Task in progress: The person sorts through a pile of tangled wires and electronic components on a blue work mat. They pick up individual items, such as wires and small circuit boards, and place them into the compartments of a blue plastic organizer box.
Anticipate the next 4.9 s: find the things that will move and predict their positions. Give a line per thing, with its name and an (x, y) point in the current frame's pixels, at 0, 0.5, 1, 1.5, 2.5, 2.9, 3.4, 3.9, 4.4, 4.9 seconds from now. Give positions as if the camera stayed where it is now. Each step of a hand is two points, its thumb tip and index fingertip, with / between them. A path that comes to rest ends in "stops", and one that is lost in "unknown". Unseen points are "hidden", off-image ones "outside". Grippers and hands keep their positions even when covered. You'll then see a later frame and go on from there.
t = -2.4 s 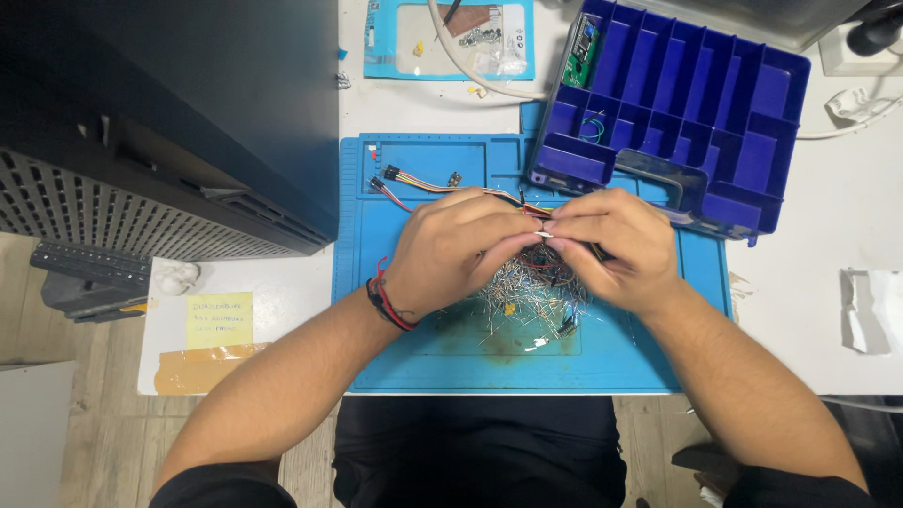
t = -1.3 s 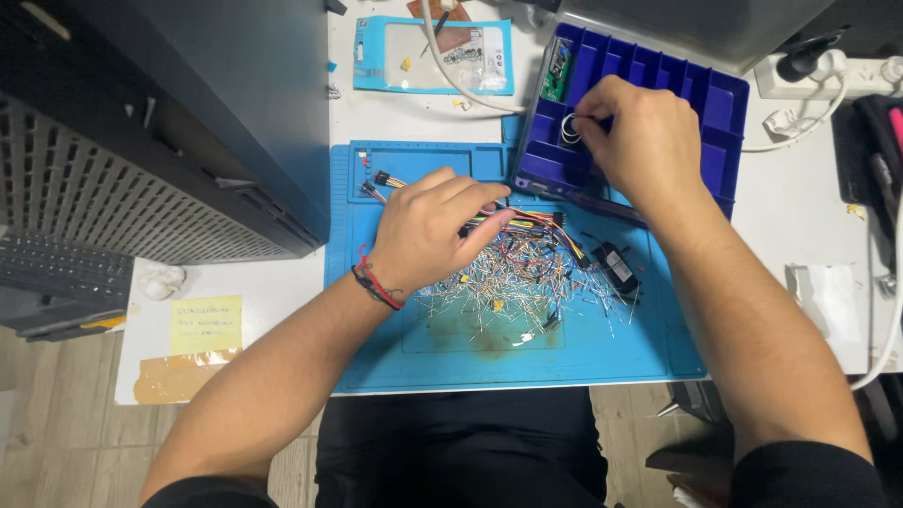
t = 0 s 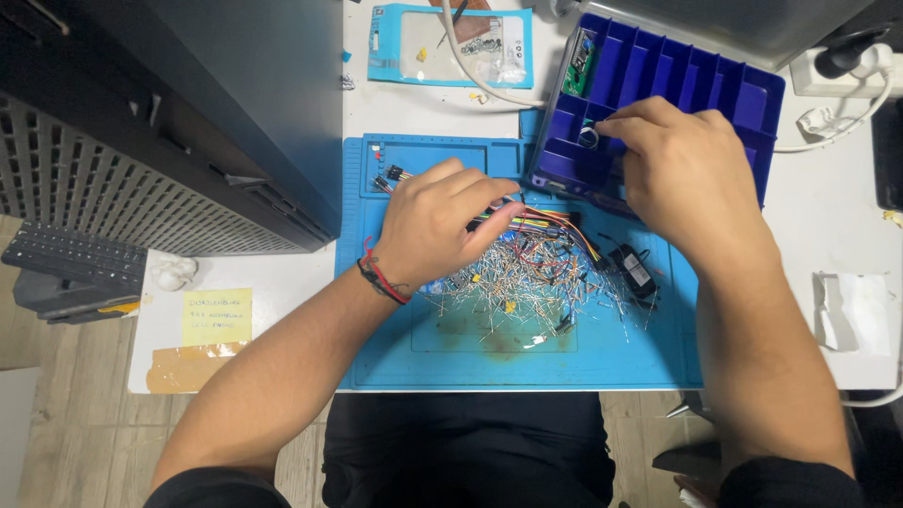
short cable with yellow connectors: (494, 292) (494, 292) (494, 292) (494, 292) (500, 284) (511, 251) (524, 241) (526, 230) (523, 222) (527, 229)
left hand: (519, 204)/(511, 192) (473, 182)/(475, 166) (488, 183)/(486, 152) (499, 229)/(502, 207) (480, 265)/(481, 262) (497, 249)/(490, 251) (515, 230)/(509, 229) (528, 235)/(546, 221) (530, 222)/(546, 214) (531, 230)/(541, 225)
right hand: (644, 152)/(604, 127) (635, 156)/(613, 130) (585, 185)/(572, 168) (584, 192)/(570, 182) (556, 228)/(542, 216) (515, 263)/(527, 239) (521, 253)/(532, 230) (531, 235)/(540, 226) (532, 231)/(533, 215) (538, 221)/(540, 220)

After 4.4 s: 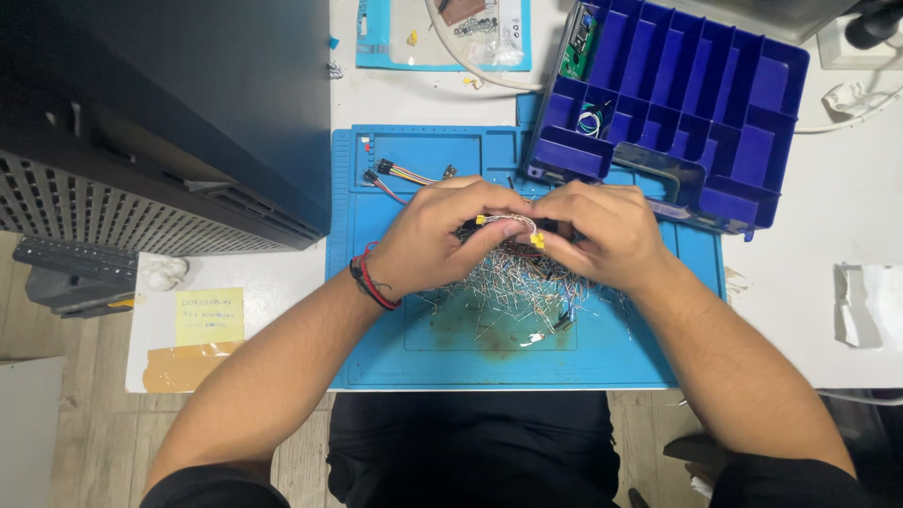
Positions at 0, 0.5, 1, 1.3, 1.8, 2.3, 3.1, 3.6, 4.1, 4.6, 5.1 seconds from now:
short cable with yellow connectors: (514, 219) (517, 226) (532, 224) (535, 226) (529, 221) (529, 221) (524, 215) (532, 217) (540, 223) (586, 189) (765, 42)
left hand: (519, 220)/(535, 211) (521, 228)/(531, 223) (523, 223)/(529, 220) (529, 233)/(525, 223) (524, 220)/(525, 213) (514, 215)/(527, 214) (509, 222)/(530, 216) (514, 225)/(539, 215) (521, 225)/(548, 217) (532, 232)/(538, 194) (512, 215)/(505, 212)
right hand: (523, 228)/(525, 211) (529, 217)/(532, 216) (532, 225)/(535, 211) (538, 228)/(534, 220) (528, 231)/(530, 217) (530, 226)/(530, 224) (526, 208)/(528, 213) (534, 201)/(540, 209) (540, 211)/(544, 216) (613, 172)/(615, 171) (794, 4)/outside

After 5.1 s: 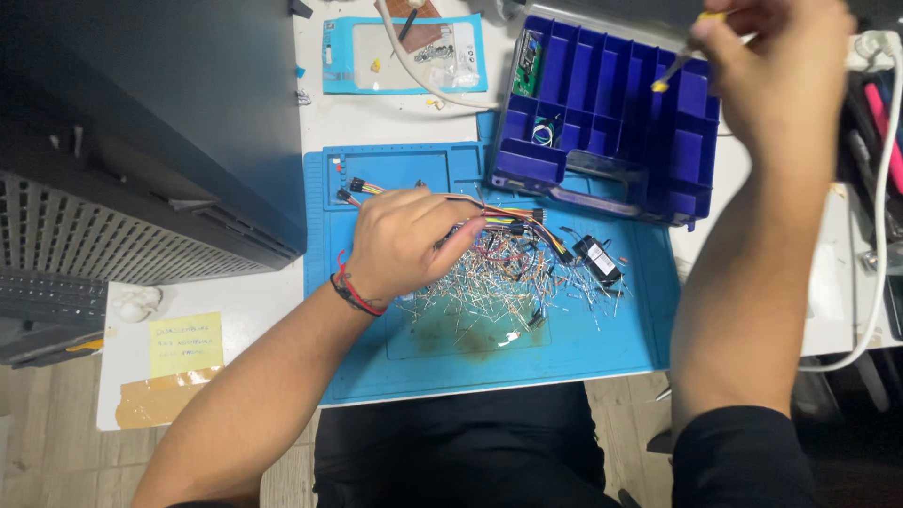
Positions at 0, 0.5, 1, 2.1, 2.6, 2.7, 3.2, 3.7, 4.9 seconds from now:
short cable with yellow connectors: (680, 59) (600, 91) stops
left hand: (481, 220)/(473, 218) (485, 233)/(460, 240) (438, 205)/(412, 226) (366, 245)/(368, 263) (411, 250)/(410, 250) (436, 246)/(436, 245) (491, 226)/(494, 224) (492, 219)/(498, 213) (487, 216)/(480, 201)
right hand: (702, 28)/(709, 13) (641, 47)/(684, 3) (516, 203)/(508, 154) (466, 271)/(475, 267) (473, 264)/(470, 255) (475, 260)/(476, 241) (492, 237)/(497, 222) (499, 219)/(503, 217) (506, 217)/(510, 217)

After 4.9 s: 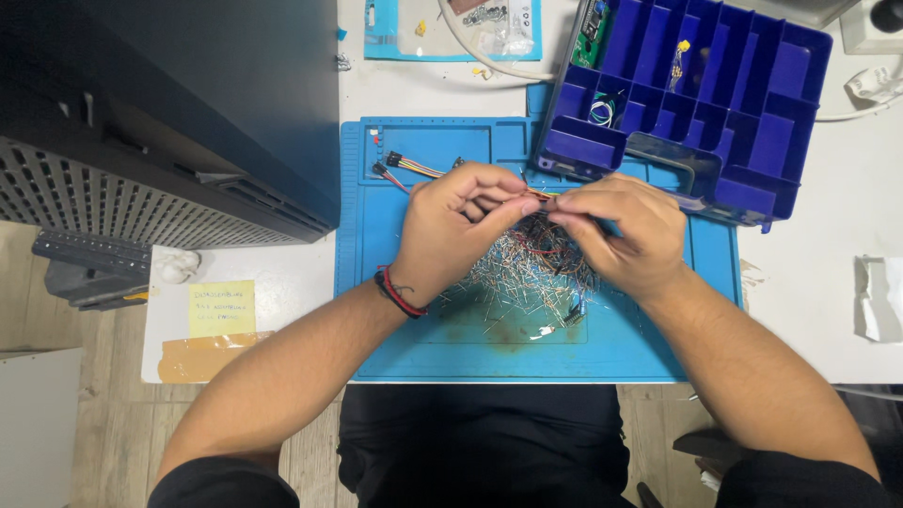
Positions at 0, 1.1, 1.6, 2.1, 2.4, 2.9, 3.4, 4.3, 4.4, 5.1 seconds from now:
thin red wire: (542, 198) (535, 208) (540, 210) (542, 206) (543, 201) (623, 102) (606, 108) stops
left hand: (529, 202)/(524, 186) (541, 218)/(539, 194) (541, 224)/(545, 213) (539, 217)/(544, 202) (533, 209)/(542, 186) (529, 204)/(516, 157) (502, 181)/(498, 149) (432, 187)/(432, 183) (430, 211)/(430, 196) (479, 190)/(465, 179)
right hand: (551, 205)/(556, 205) (546, 208)/(535, 202) (552, 216)/(543, 210) (553, 203)/(546, 200) (553, 198)/(548, 192) (643, 104)/(637, 104) (640, 117)/(616, 102) (601, 153)/(595, 153) (597, 157)/(590, 157) (582, 166)/(577, 158)

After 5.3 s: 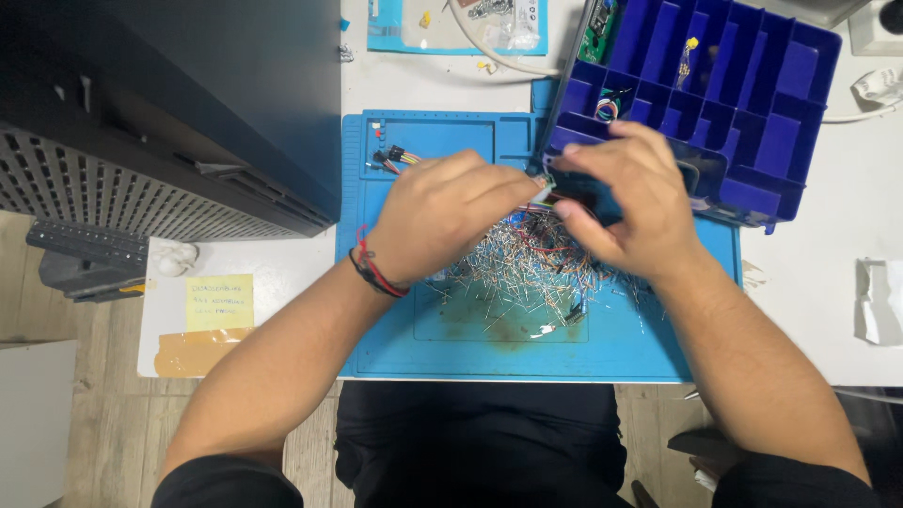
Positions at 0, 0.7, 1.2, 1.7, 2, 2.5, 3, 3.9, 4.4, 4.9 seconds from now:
motion sensor board with white dome: (543, 189) (570, 134) (588, 90) (578, 96) stops
left hand: (508, 183)/(536, 186) (526, 186)/(532, 158) (525, 190)/(525, 175) (526, 187)/(523, 175) (514, 180)/(520, 169) (480, 180)/(460, 177) (471, 166)/(438, 186) (424, 258)/(425, 245) (428, 269)/(428, 249) (421, 270)/(426, 256)
right hand: (558, 203)/(568, 160) (578, 150)/(585, 136) (593, 93)/(609, 109) (589, 95)/(603, 111) (608, 100)/(606, 96) (544, 212)/(544, 207) (522, 245)/(530, 242) (530, 234)/(532, 236) (531, 230)/(536, 231) (534, 226)/(538, 231)

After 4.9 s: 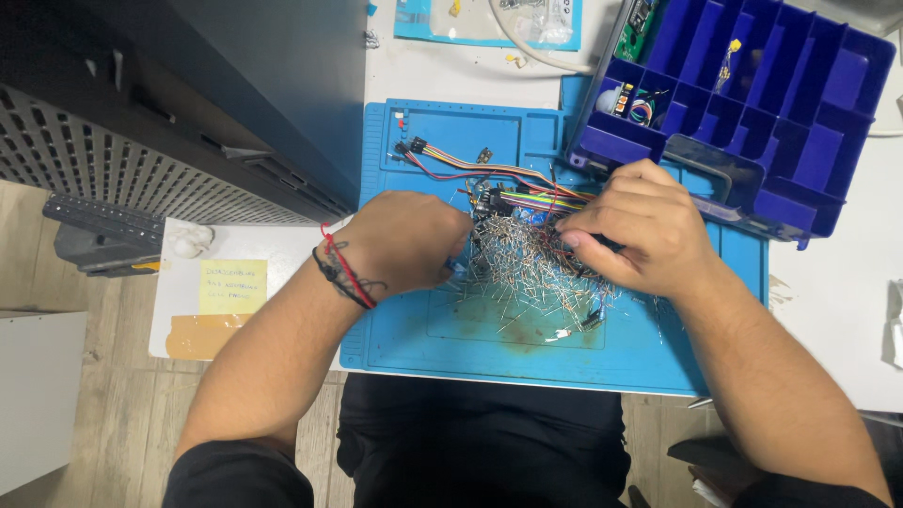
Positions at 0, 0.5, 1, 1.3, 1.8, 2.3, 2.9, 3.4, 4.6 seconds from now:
small blue relay module: (457, 264) (494, 228) (564, 186) (607, 160) (701, 107) (676, 115) stops
left hand: (439, 267)/(444, 252) (472, 239)/(486, 225) (557, 230)/(548, 219) (556, 213)/(546, 189) (544, 200)/(517, 191) (544, 197)/(519, 184) stops
right hand: (560, 229)/(563, 233) (555, 239)/(555, 223) (555, 227)/(558, 218) (610, 161)/(618, 153) (700, 118)/(709, 88) (713, 112)/(712, 73) (703, 140)/(698, 74) (705, 141)/(706, 75) (700, 131)/(703, 76)

